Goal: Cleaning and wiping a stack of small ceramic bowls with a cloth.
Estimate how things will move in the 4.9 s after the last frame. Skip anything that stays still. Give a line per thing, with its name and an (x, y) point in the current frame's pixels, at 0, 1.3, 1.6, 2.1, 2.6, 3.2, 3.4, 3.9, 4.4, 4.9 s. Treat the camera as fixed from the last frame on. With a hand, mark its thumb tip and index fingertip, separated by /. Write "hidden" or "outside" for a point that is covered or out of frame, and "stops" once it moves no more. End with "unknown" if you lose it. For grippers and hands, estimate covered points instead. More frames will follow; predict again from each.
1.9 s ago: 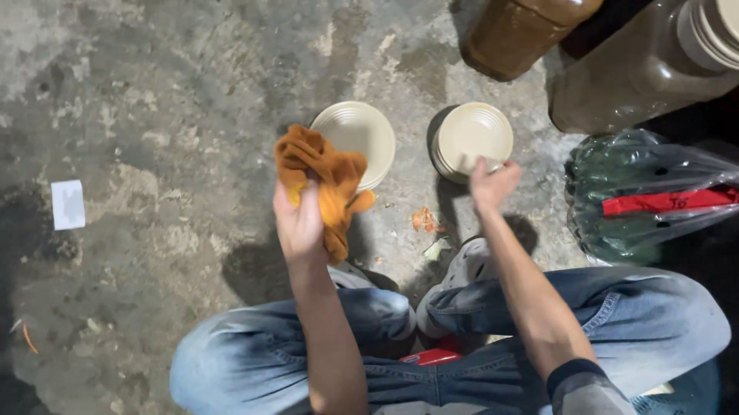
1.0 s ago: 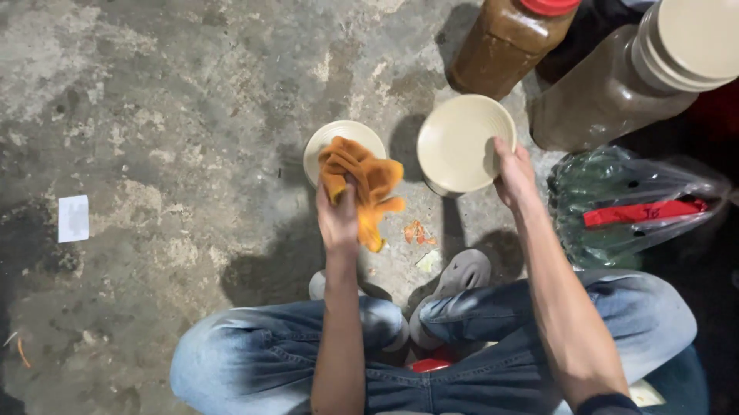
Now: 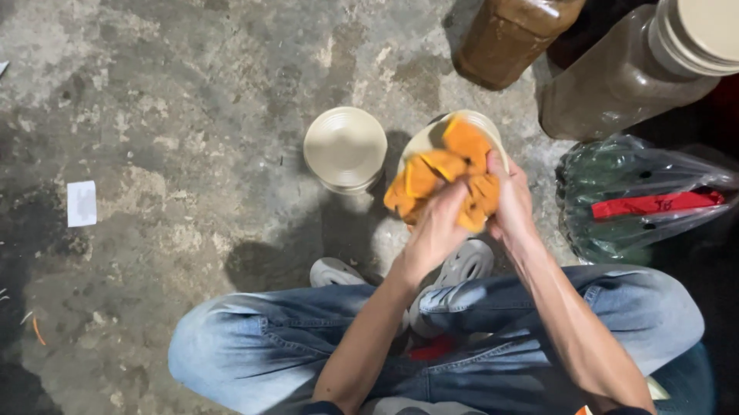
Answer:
orange cloth: (446, 176) (437, 183) (446, 186) (430, 190) (443, 187) (428, 182) (425, 184) (431, 174) (448, 182) (403, 188)
shallow cream ceramic bowl: (453, 171) (463, 165) (472, 170) (451, 170) (472, 176) (430, 180) (451, 170) (440, 194) (446, 181) (458, 209)
left hand: (464, 215)/(473, 182) (456, 218)/(463, 197) (447, 218)/(464, 199) (458, 213)/(467, 187) (467, 222)/(480, 195) (465, 220)/(474, 188) (446, 212)/(459, 183) (478, 222)/(477, 185) (473, 237)/(481, 188) (434, 194)/(437, 165)
right hand: (492, 154)/(472, 147) (500, 148)/(484, 147) (525, 128)/(499, 133) (500, 160)/(482, 163) (520, 139)/(497, 147) (486, 156)/(458, 157) (512, 140)/(473, 137) (487, 164)/(468, 180) (510, 149)/(487, 144) (470, 176)/(463, 169)

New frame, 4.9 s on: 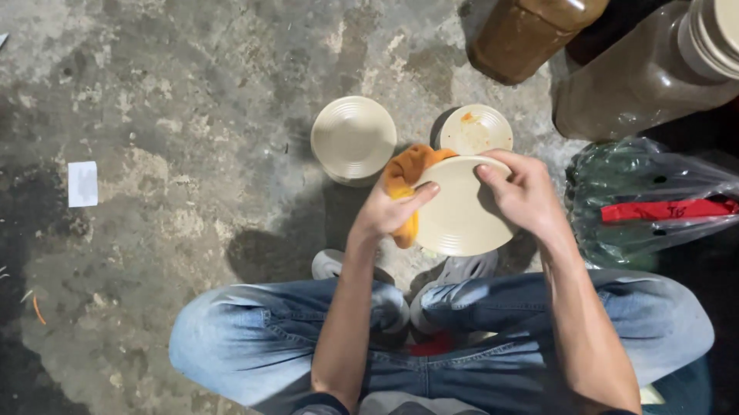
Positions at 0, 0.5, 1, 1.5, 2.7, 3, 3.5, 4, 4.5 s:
orange cloth: (406, 182) (388, 180) (412, 187) (436, 185) (480, 191) (489, 197) (465, 206) (372, 148) (279, 162)
shallow cream ceramic bowl: (462, 205) (448, 149) (459, 194) (478, 180) (535, 205) (553, 179) (498, 185) (424, 190) (338, 125)
left hand: (438, 189)/(441, 159) (408, 166)/(403, 136) (437, 194)/(440, 174) (451, 196)/(451, 194) (505, 222)/(505, 214) (526, 244)/(528, 214) (491, 245)/(500, 240) (341, 191)/(341, 166) (232, 163)/(246, 139)
right hand: (475, 172)/(468, 164) (466, 174)/(461, 162) (489, 167)/(486, 160) (513, 144)/(541, 116) (507, 178)/(498, 158) (534, 183)/(509, 159) (477, 176)/(468, 154) (474, 158)/(473, 158) (394, 131)/(403, 124)

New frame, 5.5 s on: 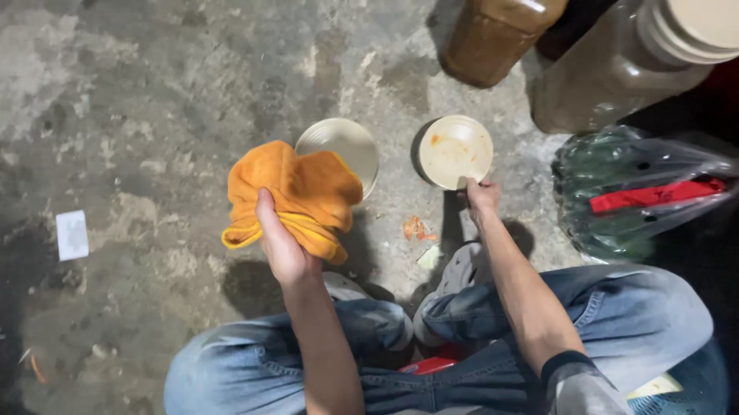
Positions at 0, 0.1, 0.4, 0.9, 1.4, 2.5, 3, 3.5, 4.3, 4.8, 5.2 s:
orange cloth: (293, 196) (300, 198) (317, 194) (408, 178) (388, 199) (412, 210) (433, 181) (452, 183) (445, 184) (431, 163) (456, 175)
shallow cream ceramic bowl: (456, 151) (459, 151) (482, 159) (433, 198) (453, 171) (479, 140) (463, 161) (489, 176) (471, 167) (449, 148) (472, 168)
left hand: (258, 194)/(273, 170) (265, 195)/(279, 171) (303, 187)/(306, 170) (422, 199)/(422, 174) (397, 191)/(389, 178) (418, 210)/(414, 191) (446, 217)/(451, 180) (443, 218)/(463, 200) (453, 211)/(466, 193) (463, 202)/(471, 174) (454, 224)/(478, 207)
right hand: (473, 175)/(479, 181) (464, 179)/(472, 183) (504, 165)/(506, 165) (458, 177)/(443, 157) (477, 145)/(473, 126) (513, 119)/(502, 115) (499, 141)/(487, 139) (513, 126)/(493, 136) (517, 121)/(497, 126) (499, 137)/(484, 131) (503, 117)/(477, 130)

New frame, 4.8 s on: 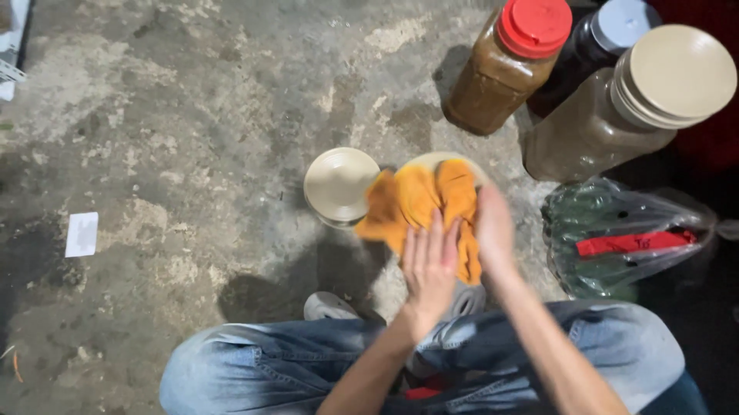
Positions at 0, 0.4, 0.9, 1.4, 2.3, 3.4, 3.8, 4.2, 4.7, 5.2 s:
orange cloth: (427, 210) (448, 220) (448, 215) (434, 205) (427, 214) (420, 215) (447, 224) (419, 214) (435, 219) (417, 199)
shallow cream ceramic bowl: (443, 199) (463, 218) (457, 214) (450, 200) (439, 208) (432, 214) (454, 218) (423, 225) (449, 211) (430, 255)
left hand: (455, 245)/(461, 220) (446, 263)/(467, 248) (441, 252)/(457, 232) (460, 244)/(468, 217) (436, 246)/(449, 221) (448, 257)/(455, 232) (465, 261)/(474, 245) (463, 251)/(454, 218) (460, 261)/(460, 226) (436, 251)/(434, 209)
right hand: (486, 194)/(474, 189) (490, 178)/(469, 189) (504, 173)/(478, 175) (493, 189)/(473, 185) (486, 194)/(461, 193) (473, 192)/(447, 196) (501, 187)/(470, 194) (468, 209)/(448, 199) (480, 202)/(474, 179) (446, 243)/(435, 217)

